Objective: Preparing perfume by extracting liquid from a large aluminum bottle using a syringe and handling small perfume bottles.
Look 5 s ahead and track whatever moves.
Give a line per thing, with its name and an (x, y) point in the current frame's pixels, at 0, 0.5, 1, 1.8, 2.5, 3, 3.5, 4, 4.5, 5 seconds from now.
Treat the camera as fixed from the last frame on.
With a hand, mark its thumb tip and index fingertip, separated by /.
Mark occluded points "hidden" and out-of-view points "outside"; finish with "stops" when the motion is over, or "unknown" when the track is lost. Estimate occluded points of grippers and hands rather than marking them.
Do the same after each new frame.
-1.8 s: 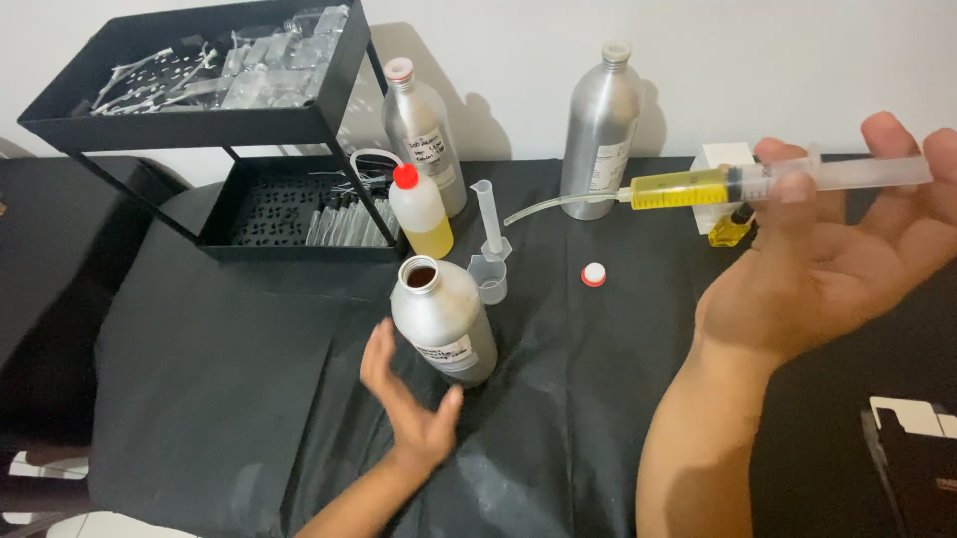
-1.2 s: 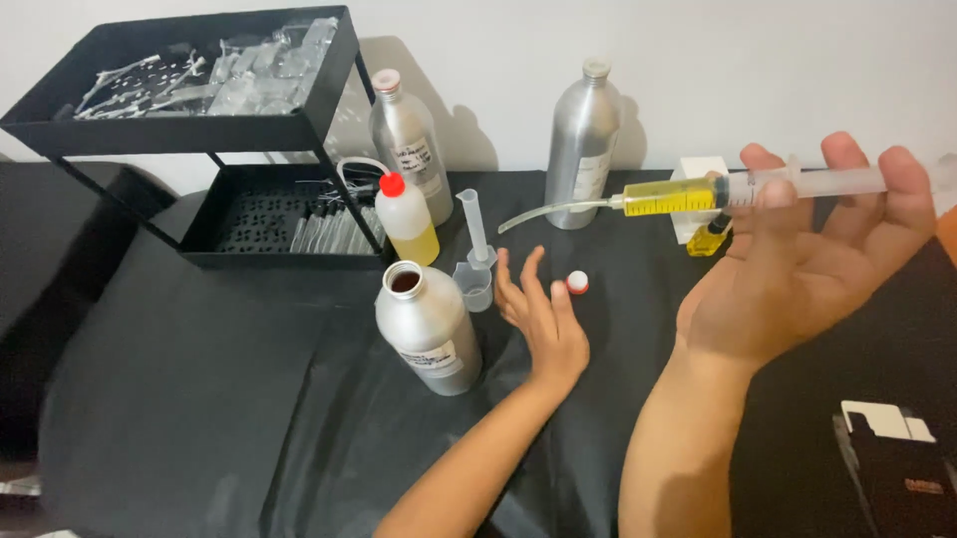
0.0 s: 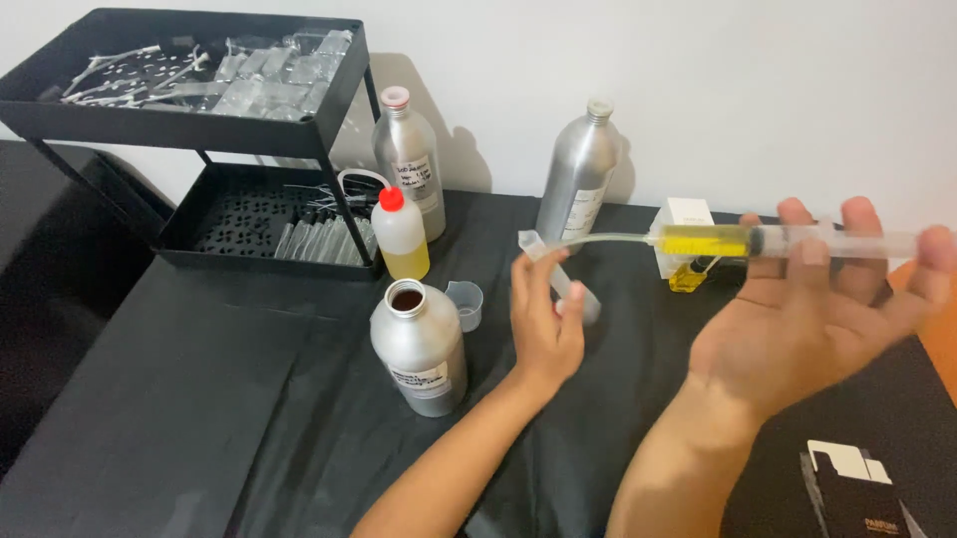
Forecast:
clear plastic syringe with tube: (760, 241) (776, 267) (710, 276) (590, 300) (531, 312) (530, 318) (532, 320) (531, 319) (531, 317) (531, 306)
clear plastic graduated cylinder: (558, 276) (523, 348) (496, 382) (495, 382) (498, 387) (501, 388) stops
left hand: (570, 285)/(566, 253) (528, 378)/(549, 366) (500, 405)/(523, 391) (503, 406)/(521, 390) (503, 411)/(523, 395) (500, 413)/(526, 396) stops
right hand: (815, 237)/(929, 243) (846, 261)/(884, 228) (780, 269)/(806, 232) (617, 286)/(764, 197) (546, 295)/(611, 212) (543, 296)/(594, 242) (548, 290)/(587, 255) (547, 291)/(585, 269) (553, 289)/(580, 262) (550, 273)/(567, 247)

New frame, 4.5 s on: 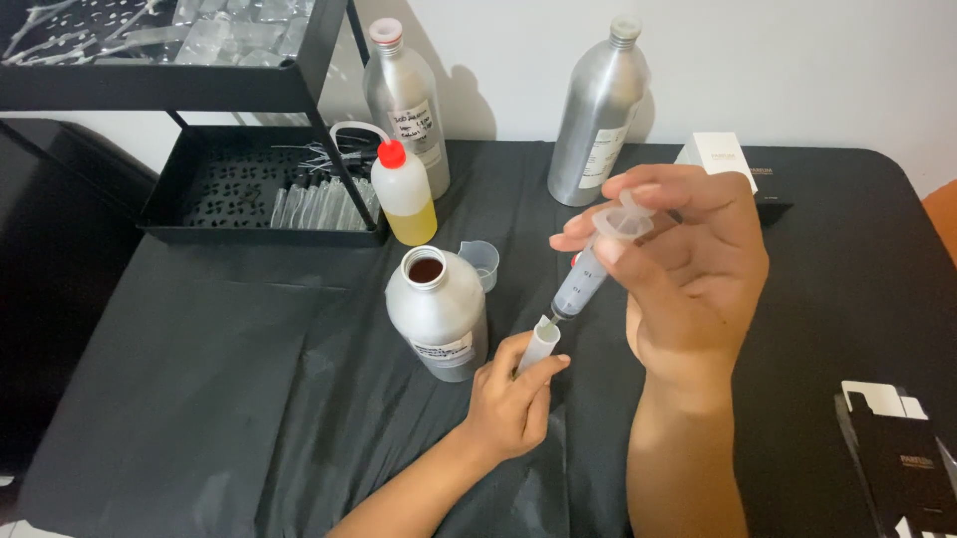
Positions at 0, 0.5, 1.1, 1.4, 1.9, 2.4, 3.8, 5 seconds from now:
clear plastic syringe with tube: (583, 276) (581, 264) (590, 263) (610, 265) (610, 275) (606, 282) (584, 307) (708, 219)
clear plastic graduated cylinder: (537, 351) (540, 352) (542, 354) (538, 355) (544, 366) (547, 367) (543, 360) (546, 356)
left hand: (536, 375)/(561, 358) (536, 374)/(565, 359) (540, 374)/(566, 361) (538, 375)/(564, 362) (542, 381)/(569, 374) (545, 384)/(573, 377) (539, 379)/(565, 369) (547, 371)/(559, 376)
right hand: (608, 243)/(642, 209) (603, 224)/(624, 191) (604, 235)/(606, 214) (629, 248)/(671, 174) (629, 274)/(685, 161) (619, 276)/(682, 158) (582, 300)/(609, 299) (744, 190)/(800, 136)

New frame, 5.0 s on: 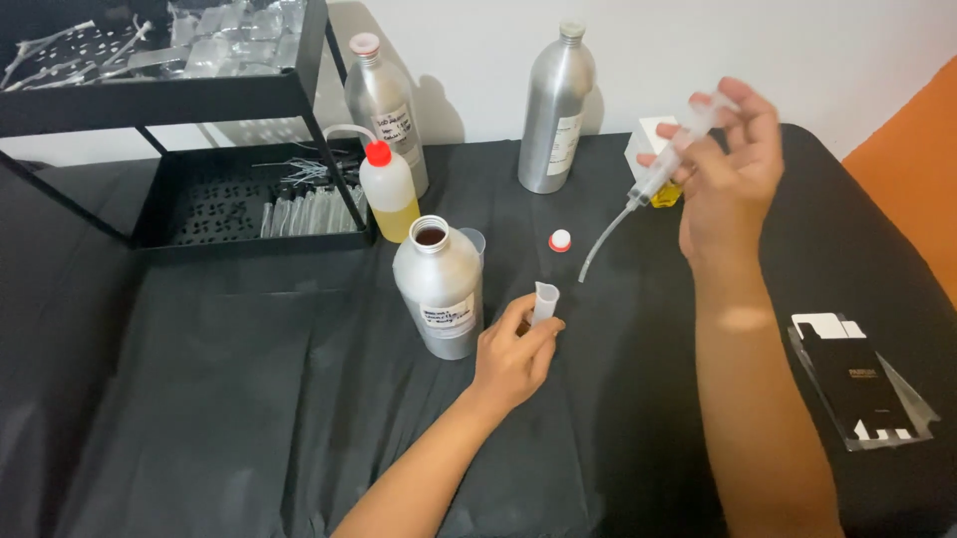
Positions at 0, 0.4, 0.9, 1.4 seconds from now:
clear plastic syringe with tube: (661, 167) (621, 222) (594, 253) (599, 260)
left hand: (544, 326)/(554, 328) (543, 317)/(542, 321) (548, 319)/(530, 316) (549, 324)/(520, 293)
right hand: (684, 138)/(720, 90) (615, 213)/(636, 170) (585, 249)/(589, 218) (595, 247)/(605, 217)

